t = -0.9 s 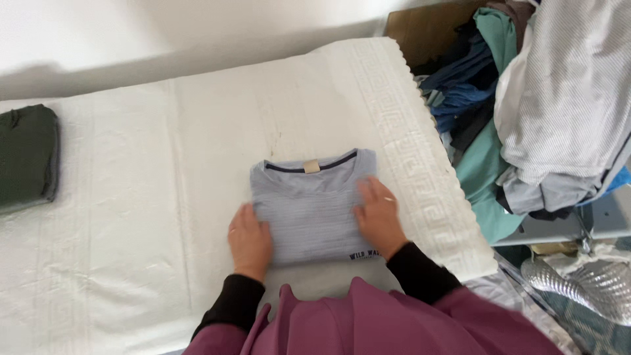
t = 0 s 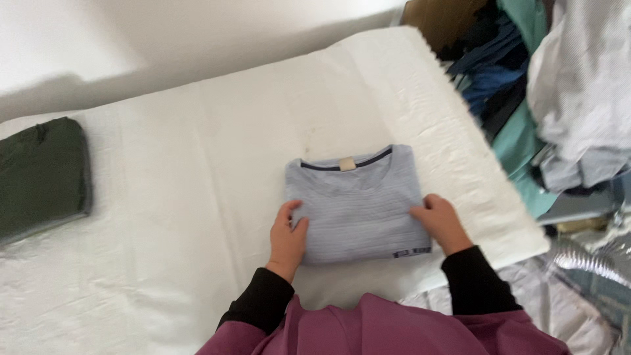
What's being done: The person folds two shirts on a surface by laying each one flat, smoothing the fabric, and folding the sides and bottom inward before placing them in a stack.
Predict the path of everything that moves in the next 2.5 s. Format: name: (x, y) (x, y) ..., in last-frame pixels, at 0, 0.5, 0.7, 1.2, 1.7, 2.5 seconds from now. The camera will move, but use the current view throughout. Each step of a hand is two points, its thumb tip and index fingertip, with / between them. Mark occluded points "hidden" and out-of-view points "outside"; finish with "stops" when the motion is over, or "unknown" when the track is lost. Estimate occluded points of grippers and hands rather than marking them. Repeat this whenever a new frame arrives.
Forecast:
folded light blue shirt: (356, 207) (238, 265) (161, 255) outside outside outside
left hand: (304, 219)/(297, 201) (174, 266)/(174, 239) (97, 264)/(96, 234) outside outside (11, 196)/outside
right hand: (409, 210)/(422, 214) (298, 256)/(305, 231) (220, 251)/(232, 211) (6, 169)/(3, 120) (37, 190)/(42, 158) outside/(6, 174)

